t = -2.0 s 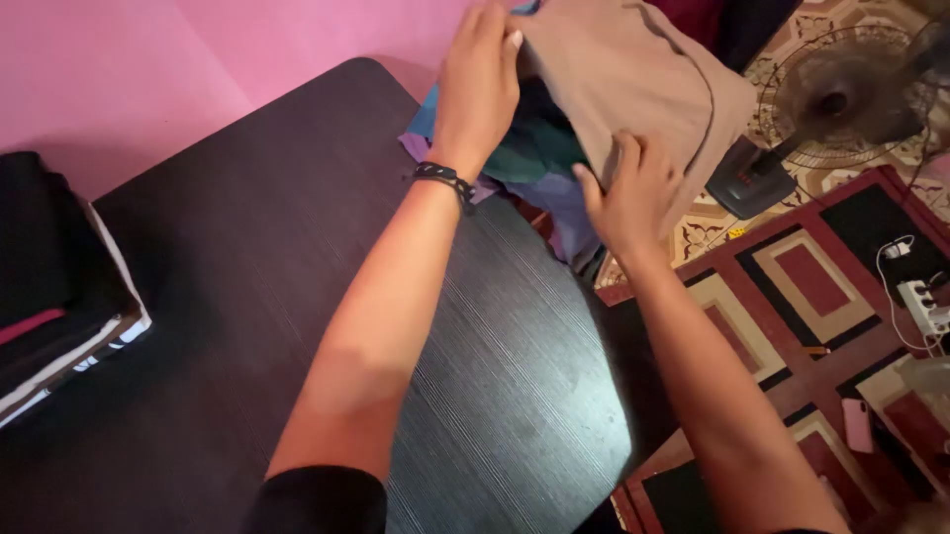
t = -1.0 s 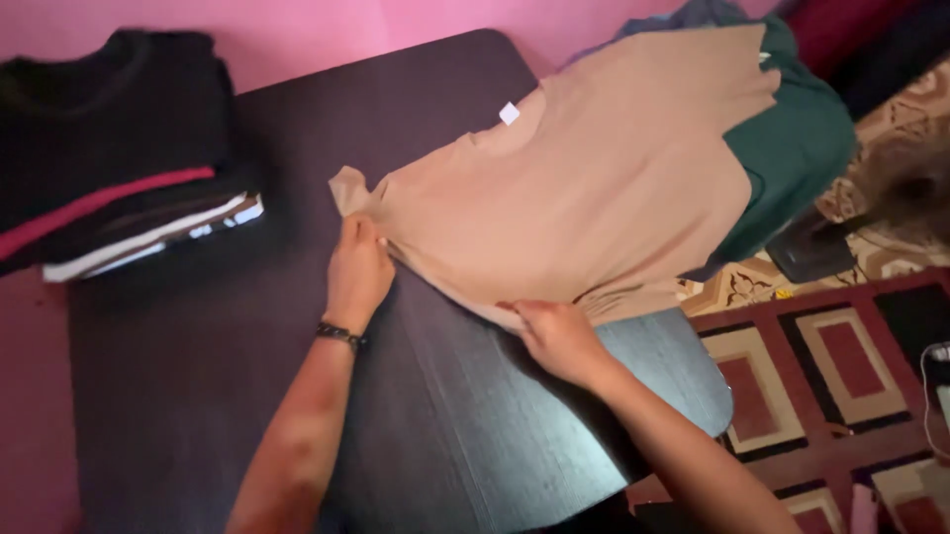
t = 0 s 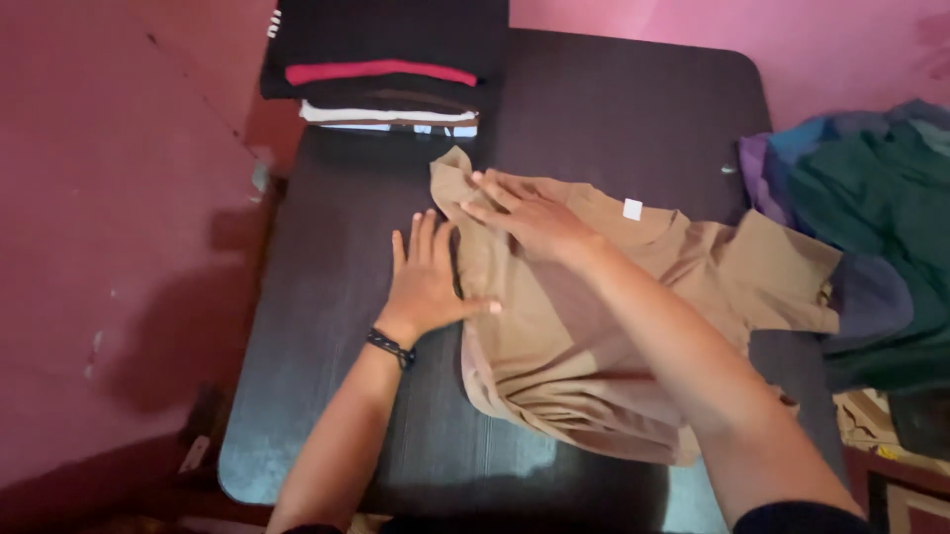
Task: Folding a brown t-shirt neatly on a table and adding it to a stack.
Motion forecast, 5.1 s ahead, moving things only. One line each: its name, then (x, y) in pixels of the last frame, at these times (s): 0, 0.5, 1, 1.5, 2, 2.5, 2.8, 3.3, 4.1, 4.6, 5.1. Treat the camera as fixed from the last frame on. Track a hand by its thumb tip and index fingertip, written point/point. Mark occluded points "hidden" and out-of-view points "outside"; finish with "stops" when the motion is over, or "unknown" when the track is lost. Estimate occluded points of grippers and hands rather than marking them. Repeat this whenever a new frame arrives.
brown t-shirt: (616, 326) (628, 337) (637, 349) (615, 349) (580, 361) (557, 343) (554, 234) (515, 192) (553, 270) (555, 276) (562, 288)
left hand: (496, 312)/(451, 223) (451, 261)/(450, 267) (531, 371)/(510, 284) (511, 358)/(522, 287) (481, 339)/(495, 310) (472, 386)/(468, 360) (416, 279)/(407, 254) (441, 307)/(443, 268) (433, 367)/(398, 378) (457, 331)/(432, 276) (447, 315)/(420, 281)
right hand: (519, 247)/(468, 206) (557, 260)/(563, 243) (617, 294)/(606, 277) (630, 308)/(635, 291) (632, 321)/(629, 307) (650, 320)/(642, 285) (697, 170)/(682, 149) (667, 249)/(663, 217) (766, 410)/(765, 402) (723, 387)/(732, 369) (757, 412)/(742, 395)

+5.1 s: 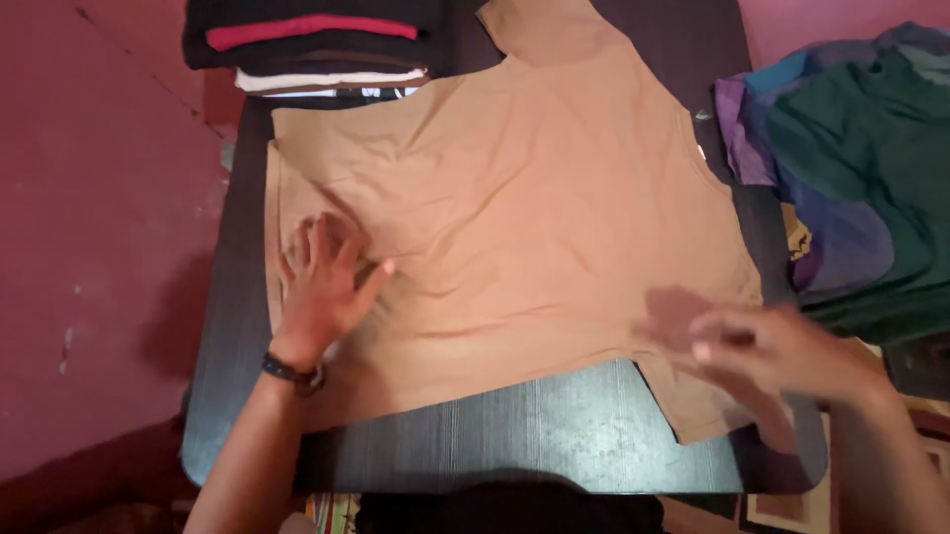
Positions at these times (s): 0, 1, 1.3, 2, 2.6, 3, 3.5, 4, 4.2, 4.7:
brown t-shirt: (512, 237) (478, 218) (482, 221) (478, 229) (482, 225) (499, 220) (526, 236) (530, 236) (532, 235) (543, 235)
left hand: (392, 273)/(362, 237) (345, 130)/(309, 101) (351, 135)/(314, 103) (430, 208)/(405, 167) (400, 255)/(369, 205) (473, 270)/(456, 213) (680, 396)/(702, 375) (683, 420)/(706, 395) (708, 412)/(705, 405) (714, 372)/(710, 374)
right hand: (711, 355)/(700, 338) (526, 108)/(531, 61) (502, 79)/(510, 44) (446, 223)/(439, 169) (488, 243)/(485, 190) (613, 273)/(617, 220) (741, 288)/(748, 267) (764, 334)/(774, 316) (783, 358)/(784, 336) (804, 369)/(808, 378)

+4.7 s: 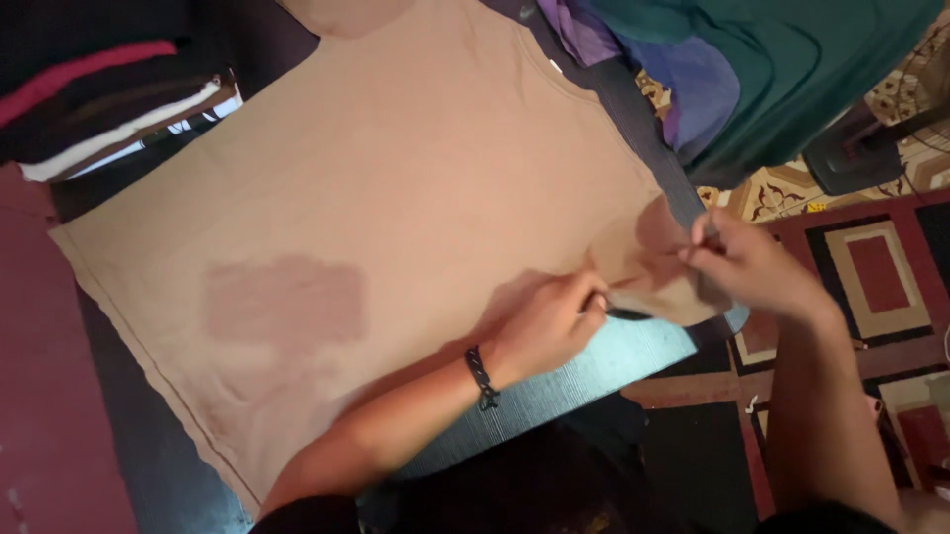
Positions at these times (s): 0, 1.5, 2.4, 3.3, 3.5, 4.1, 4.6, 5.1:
brown t-shirt: (393, 215) (368, 218) (372, 228) (370, 232) (379, 242) (351, 229) (347, 219) (319, 205)
left hand: (597, 299)/(596, 300) (533, 259)/(498, 218) (521, 234)/(514, 194) (472, 297)/(441, 233) (448, 273)/(414, 210) (383, 55)/(349, 9) (354, 40)/(317, 1) (339, 37)/outside
right hand: (691, 254)/(697, 262) (616, 130)/(636, 122) (576, 139)/(587, 129) (585, 161)/(596, 145) (576, 174)/(595, 162) outside outside outside

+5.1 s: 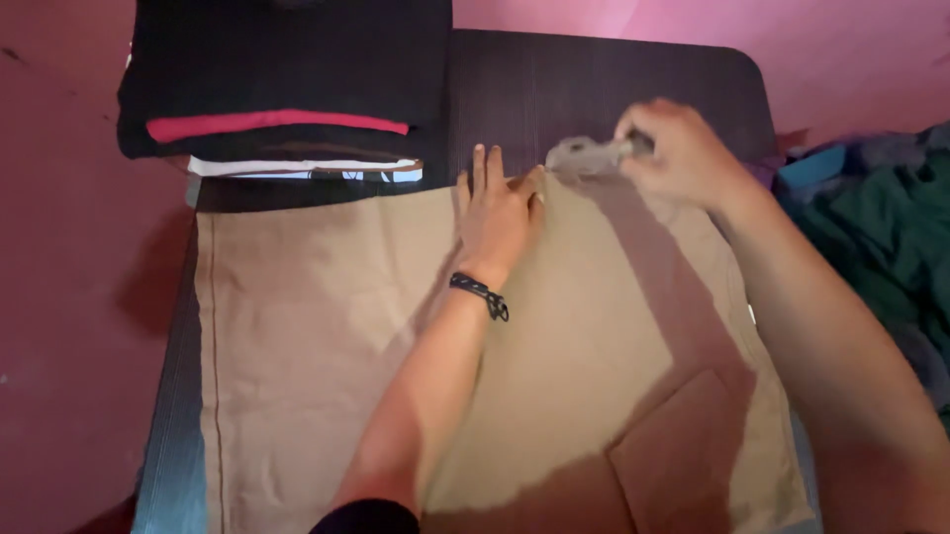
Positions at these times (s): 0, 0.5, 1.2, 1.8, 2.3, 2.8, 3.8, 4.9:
brown t-shirt: (482, 363) (480, 392) (483, 385) (484, 386) (485, 395) (496, 412) stops
left hand: (534, 201)/(536, 170) (537, 202)/(538, 184) (549, 214)/(545, 171) (527, 176)/(530, 178) (555, 212)/(549, 170) (556, 287)/(554, 231) (408, 368)/(380, 320) (411, 494)/(396, 436)
right hand: (630, 165)/(624, 142) (590, 284)/(587, 273) (597, 253)/(594, 208) (592, 252)/(612, 197) (604, 255)/(612, 210) (685, 274)/(678, 230) (671, 411)/(680, 356) (686, 461)/(682, 408)

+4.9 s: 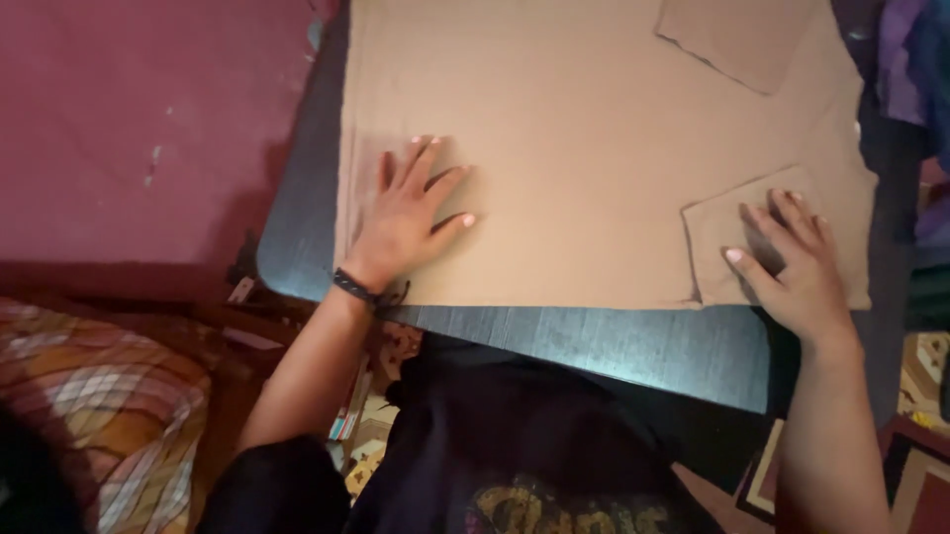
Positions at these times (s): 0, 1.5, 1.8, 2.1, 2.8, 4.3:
brown t-shirt: (586, 141) (585, 77) (576, 86) (577, 90) (556, 107) (574, 97)
left hand: (471, 217)/(465, 168) (335, 132)/(342, 111) (341, 124)/(349, 111) (342, 131)/(343, 113) (530, 171)/(525, 155) (543, 162)/(541, 147)
right hand: (734, 259)/(750, 211) (858, 182)/(852, 162) (798, 165)/(813, 160) (806, 163)/(812, 165) (666, 179)/(673, 162) (674, 159)/(687, 143)

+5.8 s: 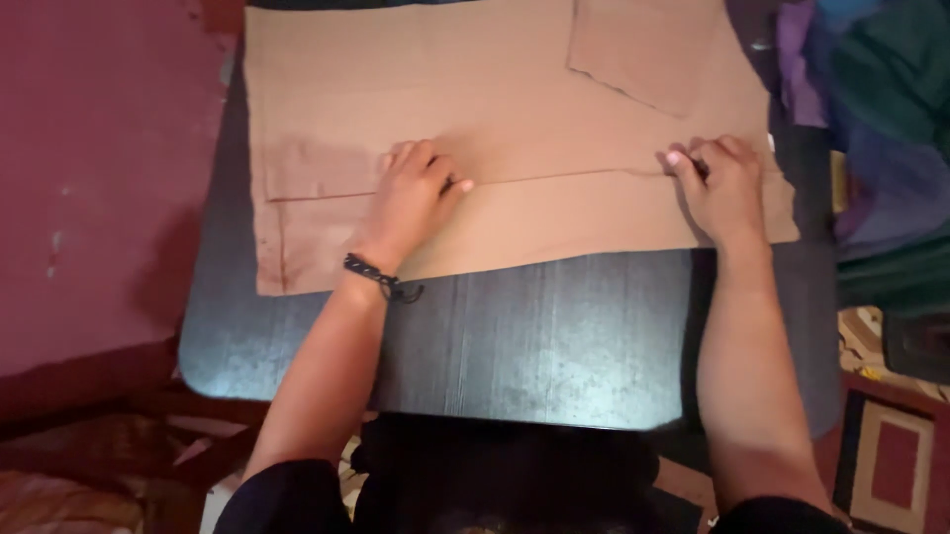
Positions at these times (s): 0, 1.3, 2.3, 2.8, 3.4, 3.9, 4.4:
brown t-shirt: (512, 136) (509, 144) (524, 212) (524, 212) (529, 204) (524, 218) (528, 221)
left hand: (468, 191)/(451, 183) (499, 234)/(496, 193) (459, 191)/(461, 143) (375, 72)/(358, 30) (316, 45)/(315, 43) (298, 124)/(303, 127) (292, 141)/(299, 144)
right hand: (664, 159)/(687, 162) (567, 222)/(573, 176) (626, 197)/(639, 151) (659, 116)/(663, 79) (720, 108)/(724, 88) (709, 189)/(718, 179) (748, 187)/(739, 173)

